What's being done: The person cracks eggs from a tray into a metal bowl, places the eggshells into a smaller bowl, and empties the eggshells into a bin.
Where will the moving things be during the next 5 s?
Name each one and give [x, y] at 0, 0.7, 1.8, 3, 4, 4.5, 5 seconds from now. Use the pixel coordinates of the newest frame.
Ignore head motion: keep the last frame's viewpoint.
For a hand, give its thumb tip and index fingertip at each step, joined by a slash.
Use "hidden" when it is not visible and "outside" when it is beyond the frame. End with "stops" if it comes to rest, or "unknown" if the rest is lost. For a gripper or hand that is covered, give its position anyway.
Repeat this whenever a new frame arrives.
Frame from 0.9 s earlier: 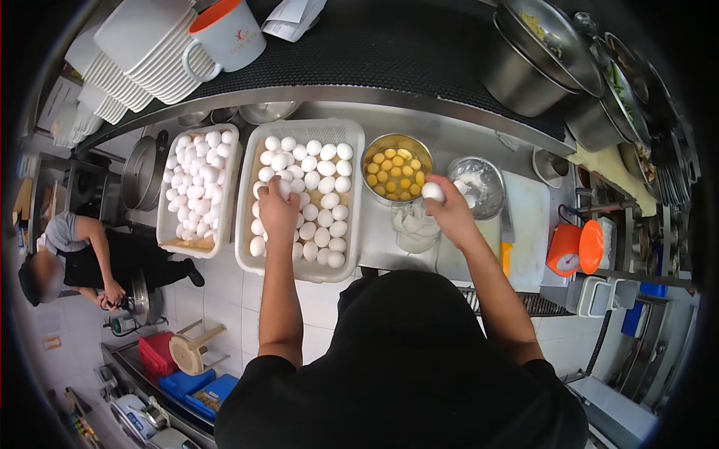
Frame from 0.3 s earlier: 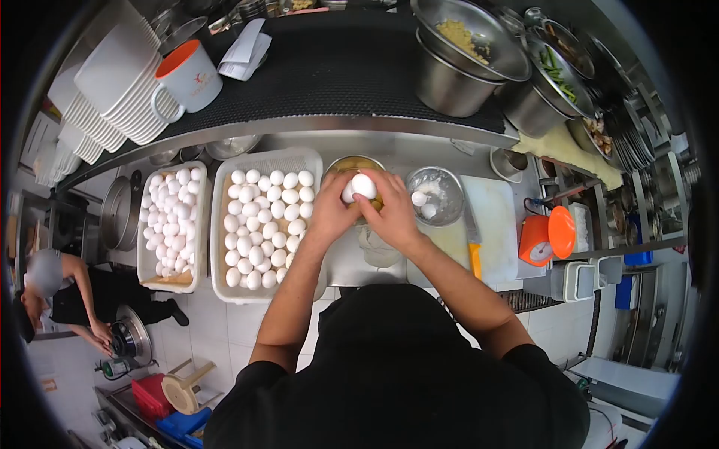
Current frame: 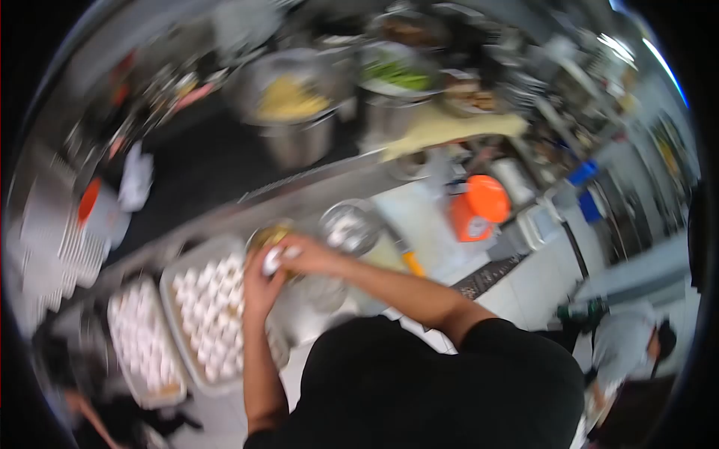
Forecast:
white egg: [290, 253] [285, 249] [369, 233] [263, 263] [286, 260] [291, 259] [332, 231]
white egg: [272, 260] [267, 254] [349, 227] [349, 227] [349, 227] [349, 227] hidden
white egg: hidden hidden [207, 285] [257, 272] [269, 264] [273, 266] [302, 248]
left hand: [281, 269]/[272, 246] [268, 267]/[263, 253] [210, 291]/[204, 279] [266, 275]/[251, 259] [276, 271]/[266, 255] [280, 275]/[271, 259] [309, 259]/[308, 236]
right hand: [278, 262]/[276, 252] [276, 260]/[271, 245] [356, 236]/[356, 226] [264, 271]/[258, 249] [273, 268]/[270, 253] [279, 266]/[277, 255] [323, 233]/[319, 215]

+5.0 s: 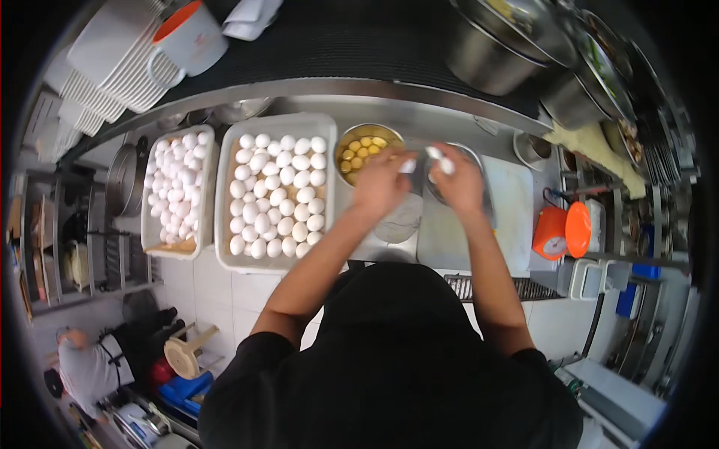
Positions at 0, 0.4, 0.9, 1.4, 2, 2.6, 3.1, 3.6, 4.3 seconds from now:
white egg: [446, 166] [487, 190] [419, 178] [358, 157] [387, 168] [380, 161] [389, 158] [391, 158] [392, 153]
white egg: hidden hidden [261, 159] [354, 165] [365, 169] [356, 167] [362, 164] [366, 163] [368, 160]
left hand: [409, 181]/[421, 158] [348, 155]/[343, 131] [270, 164]/[258, 153] [367, 171]/[357, 148] [370, 179]/[366, 157] [359, 184]/[356, 160] [366, 181]/[364, 159] [369, 179]/[369, 156] [371, 172]/[371, 150]
right hand: [437, 163]/[441, 144] [475, 183]/[484, 170] [416, 185]/[416, 166] [363, 162]/[367, 132] [371, 170]/[368, 160] [364, 168]/[362, 155] [373, 164]/[370, 151] [375, 164]/[373, 150] [377, 157]/[372, 145]

